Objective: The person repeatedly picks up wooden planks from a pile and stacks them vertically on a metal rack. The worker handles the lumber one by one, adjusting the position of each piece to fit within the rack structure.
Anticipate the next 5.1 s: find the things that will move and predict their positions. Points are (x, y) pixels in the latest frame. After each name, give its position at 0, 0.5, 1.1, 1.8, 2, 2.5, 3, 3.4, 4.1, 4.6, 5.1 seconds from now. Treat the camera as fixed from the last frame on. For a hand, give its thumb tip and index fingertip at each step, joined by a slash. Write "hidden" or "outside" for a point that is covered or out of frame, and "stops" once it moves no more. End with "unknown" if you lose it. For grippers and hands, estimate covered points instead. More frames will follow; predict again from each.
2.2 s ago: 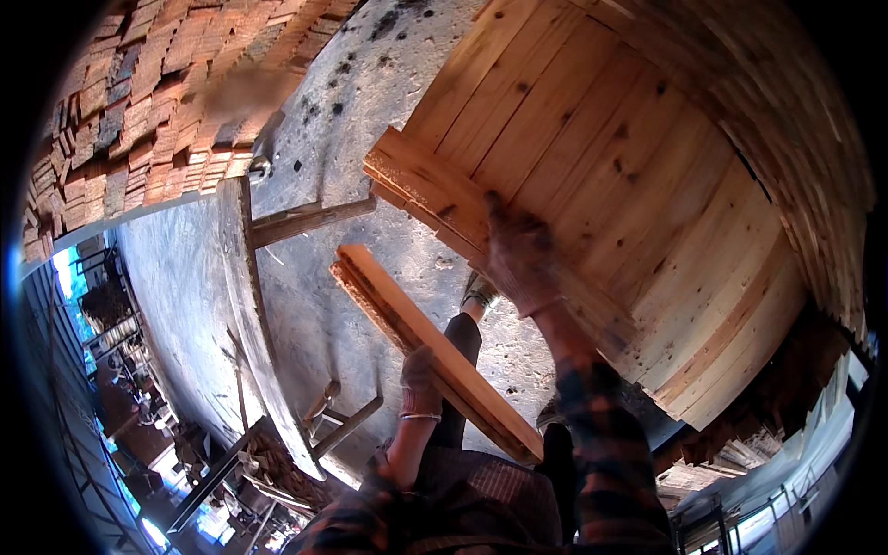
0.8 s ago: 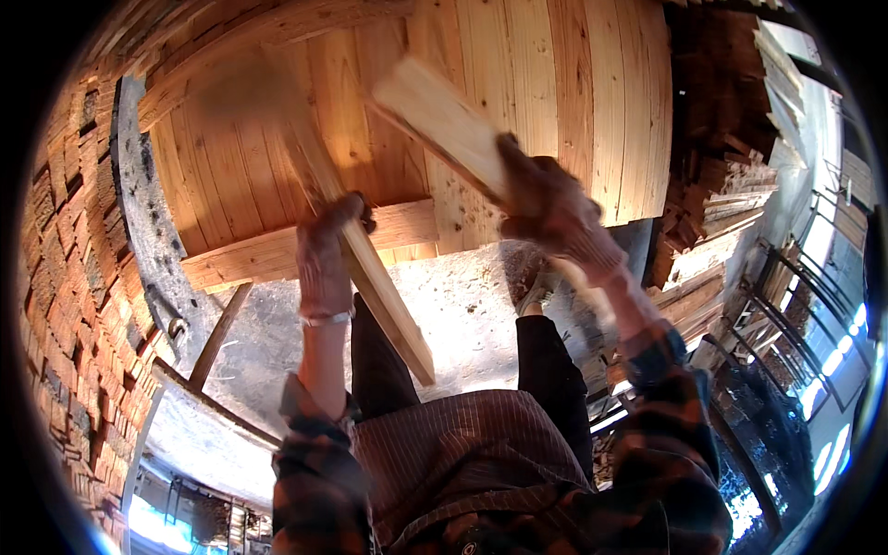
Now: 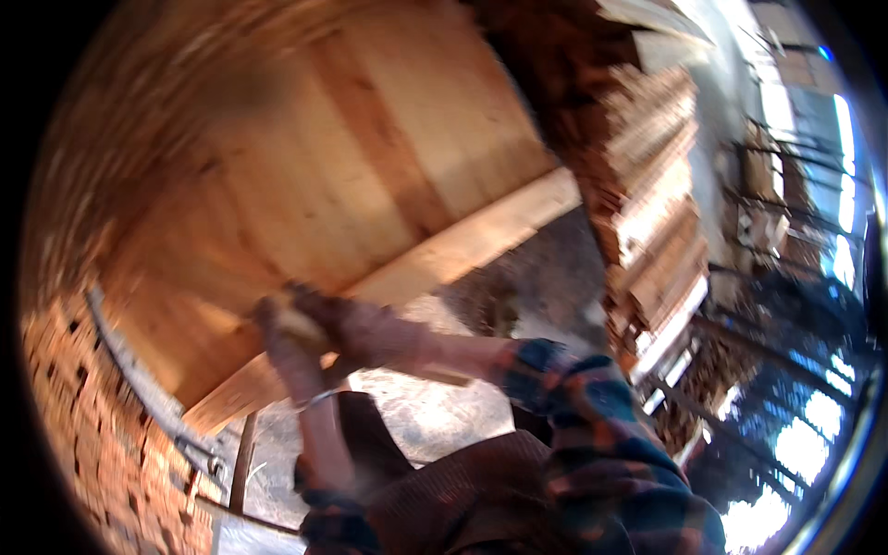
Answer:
wooden plank: (305, 326) (365, 122) (331, 83) (331, 76) stops
bundle of wooden planks: hidden hidden hidden (677, 269) (677, 269) (672, 259) (642, 303) (636, 354) (169, 357) (170, 337) (173, 338)
left hand: (255, 311)/(270, 295) (283, 307)/(245, 305) (274, 306)/(241, 301) (590, 304)/(575, 275) (636, 294)/(631, 259) (618, 250)/(615, 261) (586, 331)/(567, 316) (588, 386)/(563, 357) (220, 395)/(192, 373) (198, 372)/(195, 363) (182, 387)/(176, 376)
right hand: (333, 362)/(310, 285) (397, 110)/(357, 95) (363, 149)/(367, 100) (622, 343)/(634, 343) (634, 307)/(645, 313) (638, 285)/(648, 288) (606, 340)/(594, 332) (608, 372)/(590, 367) (212, 337)/(210, 317) (218, 330)/(199, 284) (249, 308)/(257, 238)

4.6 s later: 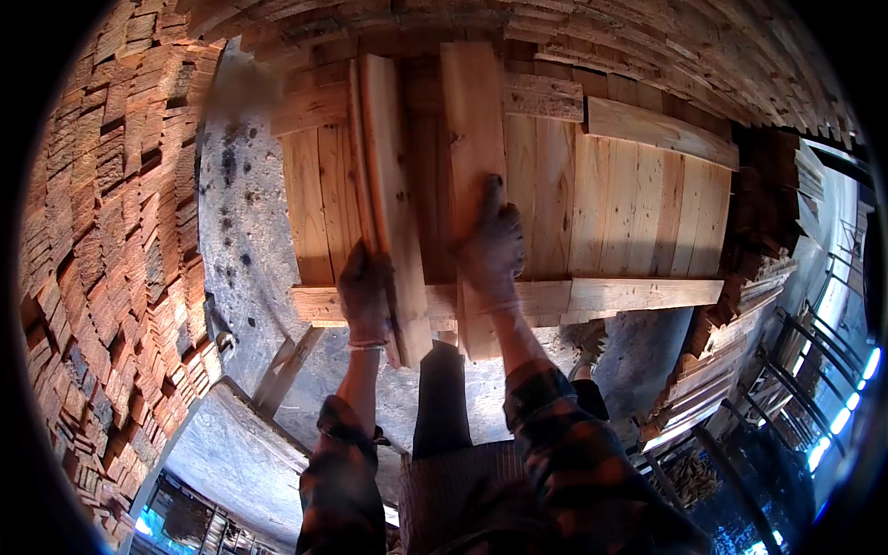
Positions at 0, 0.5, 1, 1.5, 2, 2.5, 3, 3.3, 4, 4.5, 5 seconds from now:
bundle of wooden planks: (430, 208) (431, 212) (381, 214) (390, 197) (385, 188) (368, 199) (407, 206) stops
bundle of rough wooden planks: (725, 327) (725, 327) (725, 327) (725, 327) (725, 327) (725, 327) (725, 327) (725, 327) (719, 338) (719, 341) (702, 346)
left hand: (384, 257)/(377, 244) (324, 257)/(317, 239) (307, 238)/(306, 231) (288, 230)/(293, 225) (280, 233)/(284, 229) (248, 224)/(238, 227) (688, 325)/(668, 298) (691, 325)/(679, 310) (667, 337)/(686, 310) (700, 328)/(686, 322) (658, 344)/(635, 335)
right hand: (468, 236)/(499, 184) (541, 245)/(588, 198) (453, 268)/(483, 207) (459, 245)/(509, 188) (456, 216)/(473, 198) (462, 224)/(475, 176) (653, 364)/(664, 355) (683, 363)/(684, 362) (683, 361)/(686, 372) (694, 353)/(690, 355) (659, 375)/(654, 368)

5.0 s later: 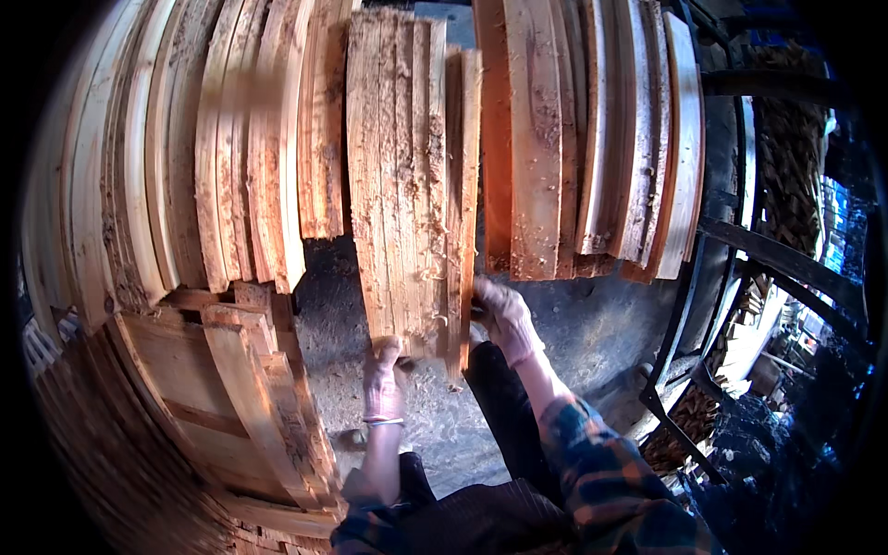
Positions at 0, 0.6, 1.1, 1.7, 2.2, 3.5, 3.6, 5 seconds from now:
bundle of rough wooden planks: (412, 194) (429, 235) (449, 316) (245, 497) (234, 464) (242, 462) (242, 462) (230, 434)
left hand: (380, 340)/(385, 337) (382, 303)/(381, 301) (467, 408)/(436, 366) (323, 538)/(321, 520) (299, 486)/(299, 483) (286, 490)/(274, 494) stops
right hand: (481, 285)/(466, 289) (452, 300)/(447, 277) (522, 329)/(501, 323) (282, 487)/(281, 456) (233, 434)/(185, 411) (225, 399)/(186, 360) (225, 405)/(188, 363) (199, 377)/(182, 352)

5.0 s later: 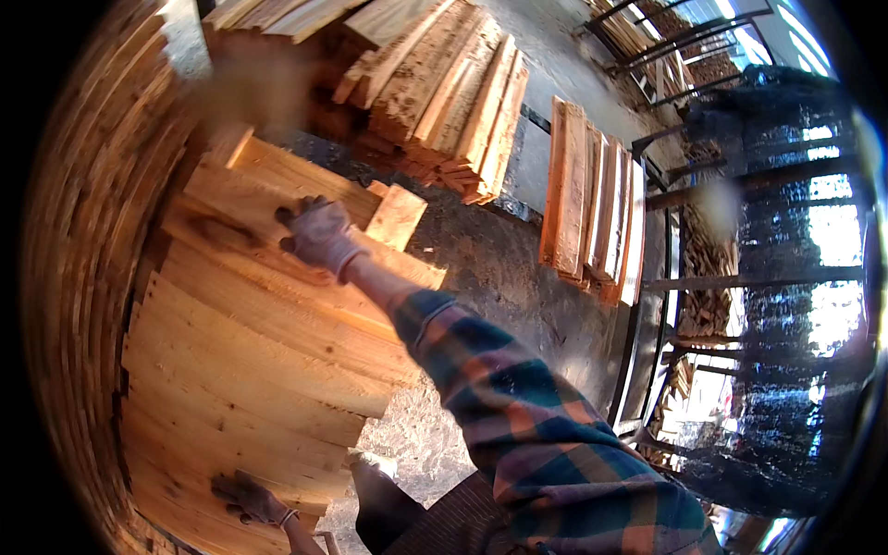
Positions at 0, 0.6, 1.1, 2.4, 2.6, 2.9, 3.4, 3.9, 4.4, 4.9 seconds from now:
bundle of reddish wooden planks: (608, 208) (608, 208) (608, 208) (615, 267) (611, 299) (518, 270) (265, 361) (257, 355) (252, 359) (257, 351)
reddish wooden plank: hidden hidden hidden hidden hidden hidden hidden (305, 162) (289, 178) (299, 170)
left hand: (240, 476)/(217, 483) (470, 302)/(441, 281) (581, 247)/(559, 226) (607, 290)/(595, 300) (625, 321)/(588, 310) (556, 402)/(475, 354) (316, 396)/(296, 405) (297, 405)/(276, 407) (301, 397)/(280, 401) (301, 399)/(287, 403)
right hand: (298, 240)/(294, 210) (568, 293)/(566, 297) (603, 275)/(627, 271) (617, 317)/(602, 321) (612, 341)/(595, 345) (573, 323)/(529, 300) (287, 370)/(286, 308) (336, 196)/(335, 164) (289, 296)/(274, 238) (328, 181)/(328, 150)

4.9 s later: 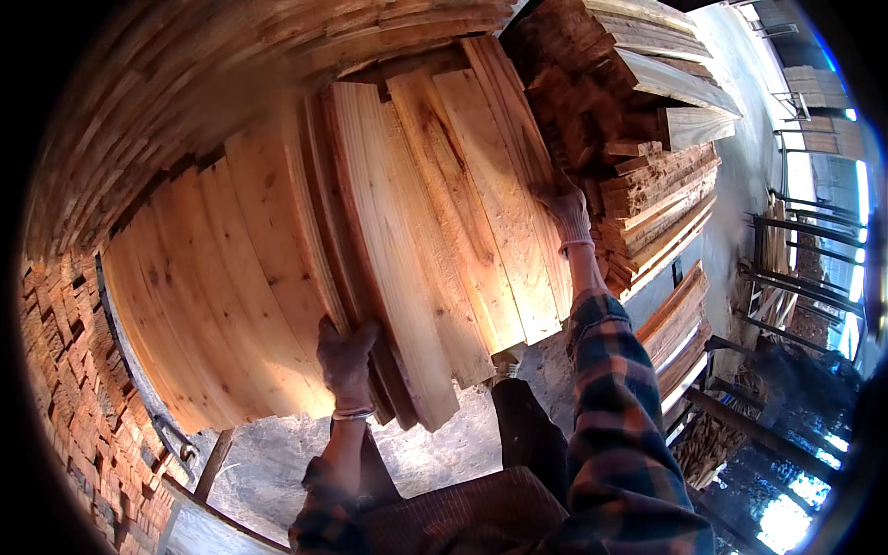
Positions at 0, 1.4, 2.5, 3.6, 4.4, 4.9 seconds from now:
bundle of reddish wooden planks: (372, 257) (250, 313) (213, 409) (297, 465) (251, 488) (223, 427)
wooden plank: hidden hidden (518, 400) (162, 245) (156, 224) (156, 224)
wooden plank: hidden hidden hidden hidden (246, 392) (231, 406)
left hand: (369, 324)/(346, 313) (279, 333)/(225, 329) (217, 405)/(197, 381) (293, 481)/(298, 465) (247, 506)/(250, 485) (245, 460)/(239, 436)
right hand: (537, 185)/(553, 161) (365, 291)/(396, 220) (530, 407)/(524, 388) (181, 267)/(135, 234) (247, 412)/(216, 392) (215, 461)/(203, 406)

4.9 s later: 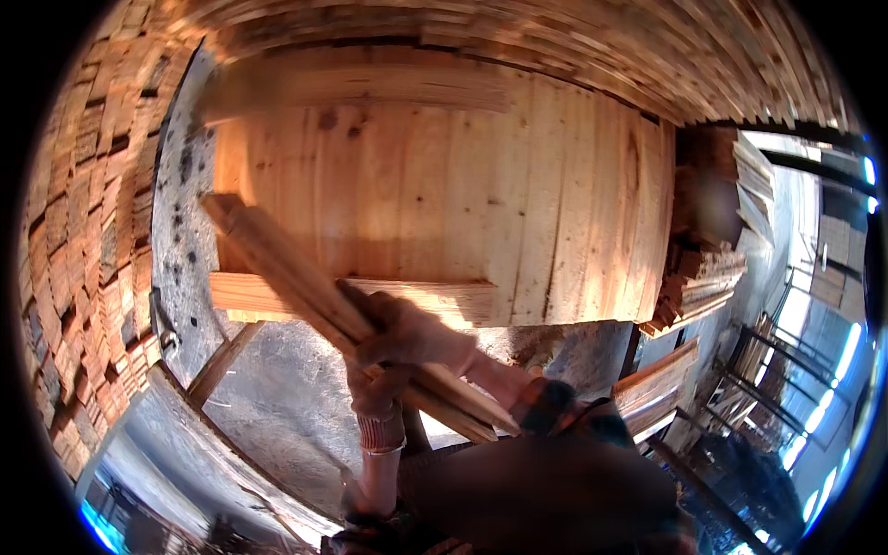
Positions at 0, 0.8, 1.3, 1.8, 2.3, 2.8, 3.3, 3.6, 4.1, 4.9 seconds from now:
bundle of reddish wooden planks: (347, 322) (357, 215) (373, 229) (578, 286) (560, 293) (562, 278) (590, 289) stops
left hand: (389, 366)/(376, 337) (390, 234)/(351, 209) (429, 248)/(393, 216) (428, 323)/(407, 256) (408, 312)/(401, 250) (379, 292)/(382, 244) (532, 290)/(516, 239) (647, 301)/(637, 264) (720, 185)/(692, 159) (733, 208)/(705, 188)
right hand: (361, 358)/(347, 290) (559, 153)/(549, 136) (499, 217)/(500, 176) (582, 285)/(573, 272) (546, 290)/(551, 274) (549, 282)/(561, 265) (596, 358)/(610, 331) (623, 376)/(630, 364) (715, 310)/(710, 301) (728, 245)/(713, 249)

